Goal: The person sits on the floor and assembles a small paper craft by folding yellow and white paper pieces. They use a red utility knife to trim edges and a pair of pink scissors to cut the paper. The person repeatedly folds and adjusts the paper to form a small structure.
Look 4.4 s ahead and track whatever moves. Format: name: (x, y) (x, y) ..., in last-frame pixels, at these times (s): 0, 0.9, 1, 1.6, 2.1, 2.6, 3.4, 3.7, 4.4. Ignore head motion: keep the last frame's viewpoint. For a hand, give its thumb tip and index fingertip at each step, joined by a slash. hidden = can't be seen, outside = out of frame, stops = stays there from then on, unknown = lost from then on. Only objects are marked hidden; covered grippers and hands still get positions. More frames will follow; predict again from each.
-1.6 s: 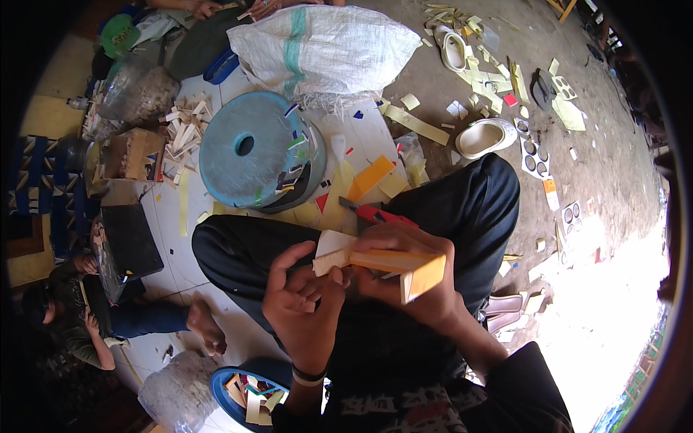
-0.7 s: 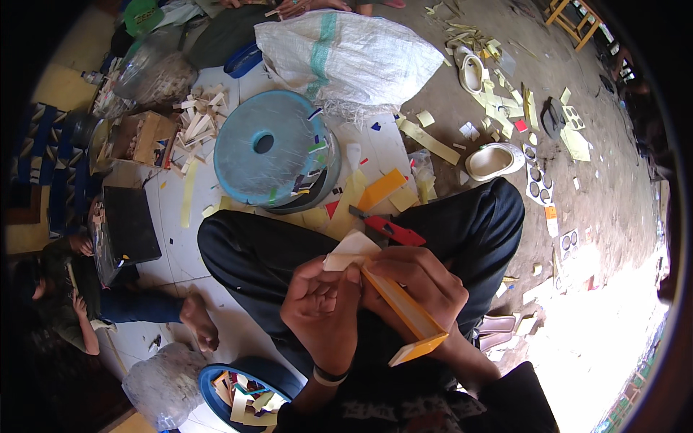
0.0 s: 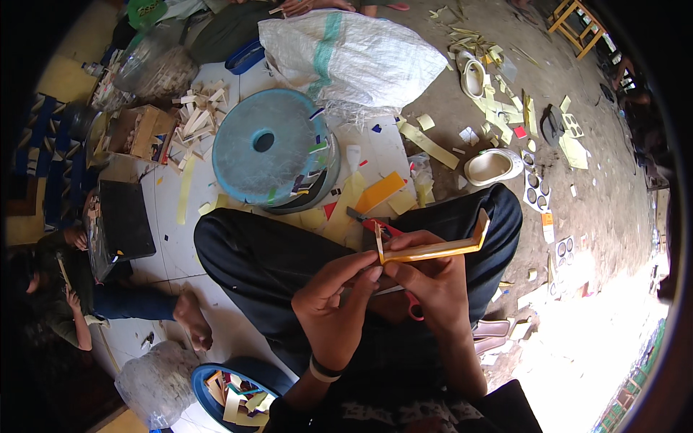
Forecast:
yellow U-shaped craft piece: (431, 251) (430, 264) (422, 270) (402, 293) (369, 294) (375, 268) stops
left hand: (375, 274)/(371, 251) (380, 270)/(368, 247) (377, 267)/(367, 250) (360, 264)/(346, 250) (348, 271)/(337, 263) (347, 272)/(339, 262) (343, 267)/(353, 244) (349, 265)/(351, 248) (343, 268)/(350, 255)
right hand: (388, 269)/(392, 242) (386, 261)/(407, 245) (386, 263)/(404, 250) (379, 275)/(388, 261) (375, 301)/(359, 261) (366, 292)/(371, 250) (368, 288)/(376, 245) (374, 284)/(379, 240) (386, 270)/(378, 237)

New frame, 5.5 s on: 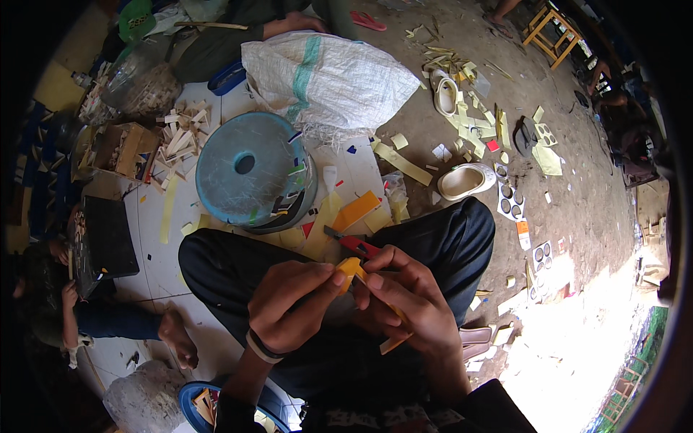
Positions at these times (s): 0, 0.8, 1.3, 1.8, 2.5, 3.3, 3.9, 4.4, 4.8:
yellow U-shaped craft piece: (363, 278) (353, 280) (352, 271) (353, 270) (348, 265) (363, 247) (362, 246) (359, 258) (356, 255)
left hand: (335, 286)/(341, 278) (323, 291)/(322, 263) (325, 287)/(327, 245) (326, 286)/(328, 247) (337, 296)/(327, 247) (382, 296)/(376, 254) (345, 243)/(331, 222) (347, 246)/(337, 228) (333, 245)/(330, 236)
right hand: (373, 276)/(366, 265) (343, 291)/(358, 259) (343, 284)/(359, 263) (342, 276)/(353, 264) (343, 275)/(349, 259) (364, 264)/(370, 250) (348, 258)/(359, 246) (348, 270)/(354, 256) (345, 266)/(352, 254)

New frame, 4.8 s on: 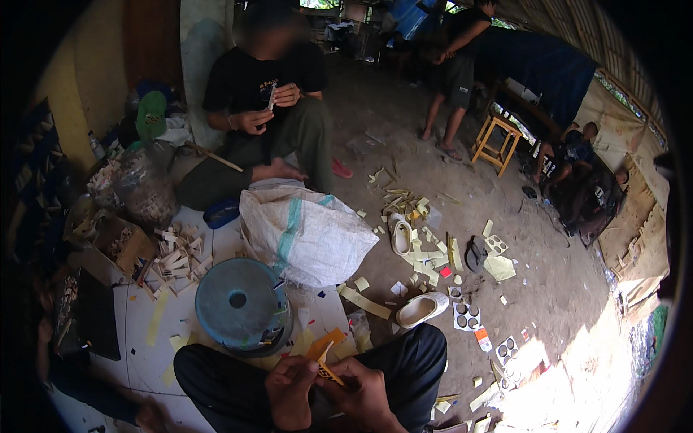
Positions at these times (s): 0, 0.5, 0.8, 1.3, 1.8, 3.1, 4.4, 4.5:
yellow U-shaped craft piece: (328, 372) (328, 373) (327, 373) (327, 373) (327, 372) (327, 367) (305, 348) (303, 345)
left hand: (310, 366)/(307, 359) (309, 367)/(306, 366) (309, 368)/(304, 367) (309, 368)/(303, 365) (311, 369)/(304, 367) (316, 358)/(310, 363) (302, 367)/(296, 354) (301, 366)/(294, 353)
right hand: (320, 380)/(325, 372) (318, 381)/(325, 374) (318, 381)/(325, 374) (318, 381)/(326, 374) (317, 383)/(326, 377) (319, 375)/(325, 366) (360, 344)/(357, 336) (358, 346)/(356, 338)

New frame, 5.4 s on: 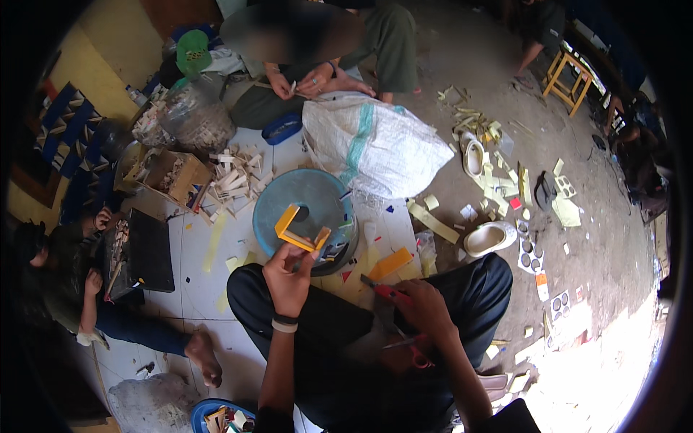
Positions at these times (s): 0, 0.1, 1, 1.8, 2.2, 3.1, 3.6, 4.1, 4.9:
yellow U-shaped craft piece: (296, 238) (298, 237) (306, 238) (306, 237) (305, 236) (305, 233) (304, 233) (309, 240) (360, 293)
red utility knife: (390, 293) (385, 292) (356, 280) (343, 274) (338, 268) (344, 277) (357, 268) (381, 302) hidden
left hand: (316, 254)/(309, 246) (315, 253)/(307, 244) (319, 255)/(309, 241) (317, 254)/(310, 244) (315, 252)/(308, 243) (315, 251)/(308, 240) (317, 250)/(308, 240) (329, 267)/(328, 253) (366, 322)/(367, 298)
right hand: (397, 298)/(398, 290) (391, 299)/(392, 287) (365, 294)/(359, 269) (349, 290)/(347, 263) (349, 286)/(343, 260) (349, 294)/(348, 267) (360, 286)/(361, 259) (399, 303)/(399, 282) (377, 313)/(376, 304)

